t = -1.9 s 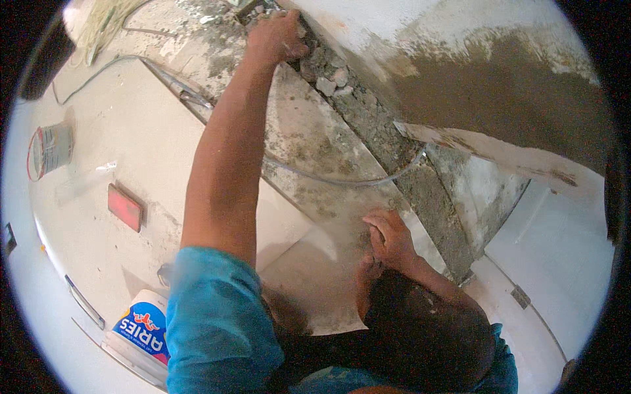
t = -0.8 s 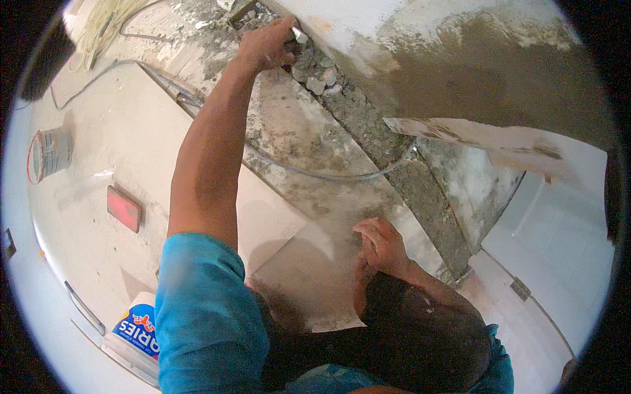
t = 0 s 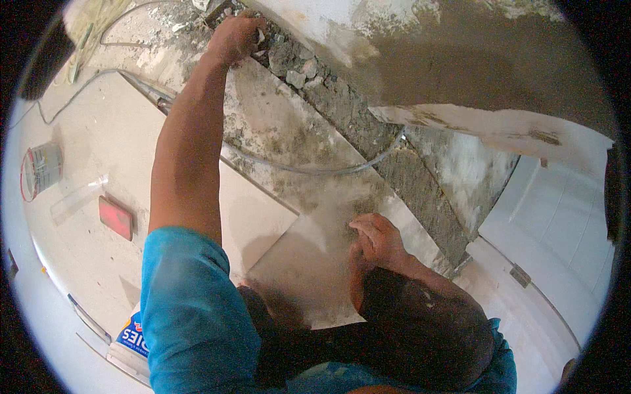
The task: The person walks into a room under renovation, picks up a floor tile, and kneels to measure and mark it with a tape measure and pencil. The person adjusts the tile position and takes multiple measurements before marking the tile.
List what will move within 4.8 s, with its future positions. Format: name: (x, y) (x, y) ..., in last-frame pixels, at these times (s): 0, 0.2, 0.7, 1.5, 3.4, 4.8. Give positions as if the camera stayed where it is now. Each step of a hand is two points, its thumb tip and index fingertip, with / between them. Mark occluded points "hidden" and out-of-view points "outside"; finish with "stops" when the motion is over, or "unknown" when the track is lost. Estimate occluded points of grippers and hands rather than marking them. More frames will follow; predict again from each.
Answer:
handful of grey concrete chunks: (302, 75) (302, 75) (302, 75) (307, 63) hidden (146, 58)
left hand: (245, 37)/(261, 25) (242, 16)/(240, 8) (268, 59)/(258, 31) (310, 77)/(302, 41) (198, 47)/(184, 26) (327, 99)/(304, 78)

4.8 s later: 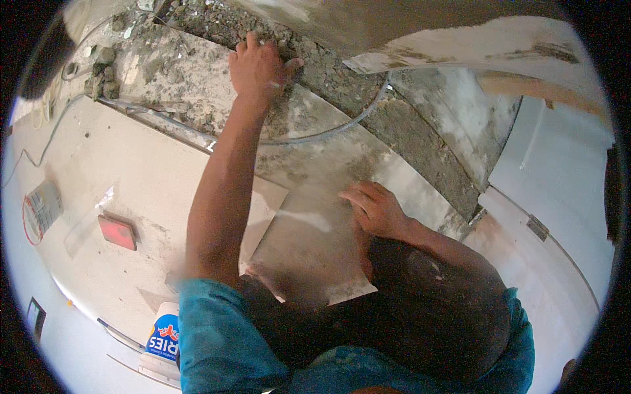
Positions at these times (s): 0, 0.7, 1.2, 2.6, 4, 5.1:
tan pencil with white end: hidden hidden hidden (355, 115) hidden (342, 95)
small white tile shard: hidden hidden hidden (265, 47) (278, 159) (295, 158)
left hand: (298, 62)/(269, 46) (295, 73)/(289, 45) (269, 61)/(270, 48) (268, 57)/(249, 36) (269, 143)/(277, 145) (286, 146)/(295, 139)
right hand: (357, 204)/(344, 195) (353, 209)/(340, 200) (349, 203)/(336, 190) (359, 135)/(344, 116) (318, 96)/(313, 86) (361, 103)/(337, 76)

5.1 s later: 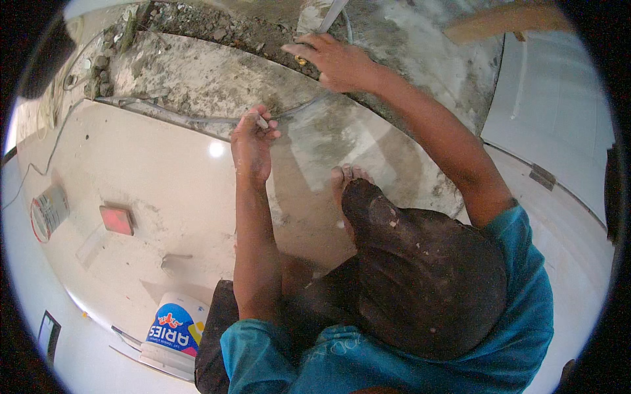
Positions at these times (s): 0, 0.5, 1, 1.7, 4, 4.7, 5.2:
tan pencil with white end: (301, 61) (310, 69) (321, 78) (304, 114) hidden (153, 191) (277, 168)
small white tile shard: (261, 122) (281, 115) (280, 104) (105, 138) hidden hidden hidden
left hand: (252, 112)/(262, 107) (270, 105)/(282, 100) (257, 98)/(276, 93) (92, 130)/(103, 120) (196, 267)/(200, 260) (168, 218)/(165, 208) (181, 258)/(168, 250)
right hand: (321, 67)/(292, 45) (332, 80)/(315, 69) (310, 92)/(302, 78) (292, 120)/(288, 115) unknown

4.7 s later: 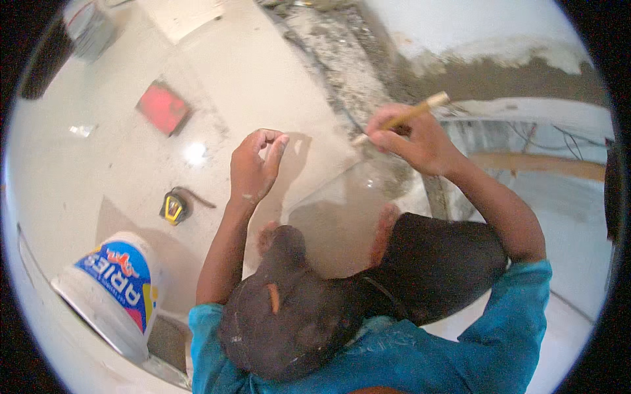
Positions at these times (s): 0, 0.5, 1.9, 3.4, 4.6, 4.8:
yellow and black tape measure: (175, 207) hidden (315, 172) (240, 160) (303, 171) (314, 177)
tan pencil with white end: (402, 118) (392, 172) (421, 172) (411, 151) (431, 166) (426, 166)
left hand: (285, 144)/(278, 136) (181, 203)/(169, 186) (409, 152)/(392, 126) (370, 128)/(364, 132) (409, 143)/(393, 140) (424, 152)/(402, 139)
right hand: (379, 137)/(376, 134) (388, 172)/(391, 168) (410, 176)/(419, 165) (398, 148)/(409, 146) (423, 158)/(431, 163) (420, 160)/(424, 161)

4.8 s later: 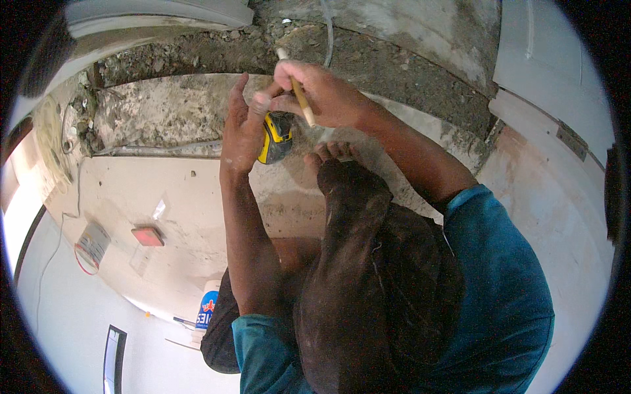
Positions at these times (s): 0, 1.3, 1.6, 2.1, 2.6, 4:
yellow and black tape measure: (275, 138) (255, 135) (256, 135) (259, 134) (255, 177) (131, 200)
tan pencil with white end: (297, 89) (265, 30) (266, 31) (265, 28) (322, 50) (191, 188)
left hand: (262, 91)/(249, 80) (240, 96)/(242, 121) (241, 96)/(240, 117) (242, 98)/(239, 118) (249, 146)/(253, 149) (116, 194)/(112, 190)
right hand: (270, 105)/(289, 85) (260, 1)/(269, 4) (261, 2)/(270, 3) (262, 3)/(269, 3) (284, 57)/(302, 57) (202, 201)/(187, 191)

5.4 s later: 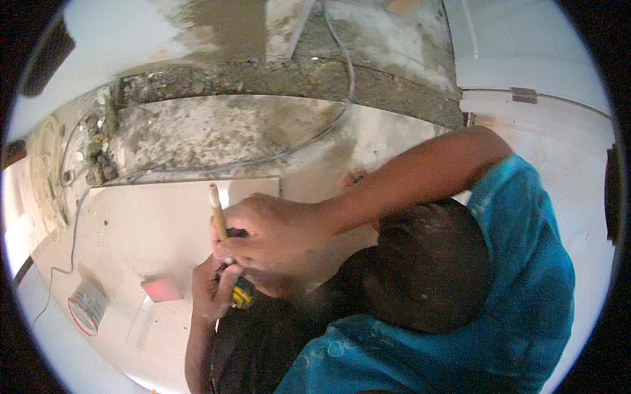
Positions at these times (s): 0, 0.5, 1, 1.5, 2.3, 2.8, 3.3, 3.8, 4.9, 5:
yellow and black tape measure: (240, 293) (273, 323) (286, 337) (264, 315) (266, 302) (277, 290) (294, 284) (298, 300) (305, 288) (300, 290)
tan pencil with white end: (220, 223) (217, 277) (234, 293) (217, 265) (222, 252) (248, 227) (279, 220) (287, 207) (308, 247) (307, 232)
left hand: (237, 265)/(236, 261) (240, 301)/(252, 309) (253, 317)/(267, 322) (238, 295)/(250, 303) (238, 279)/(251, 289) (258, 260)/(266, 270) (283, 258)/(282, 267) (269, 268)/(282, 283) (306, 266)/(295, 265) (297, 263)/(293, 261)
right hand: (223, 255)/(239, 258) (252, 265)/(236, 249) (367, 192)/(346, 174) (351, 143)/(350, 111) (338, 147)/(344, 115) (334, 209)/(317, 200) (270, 218)/(276, 227) (277, 184)/(281, 199) (313, 243)/(313, 229) (311, 218)/(310, 211)

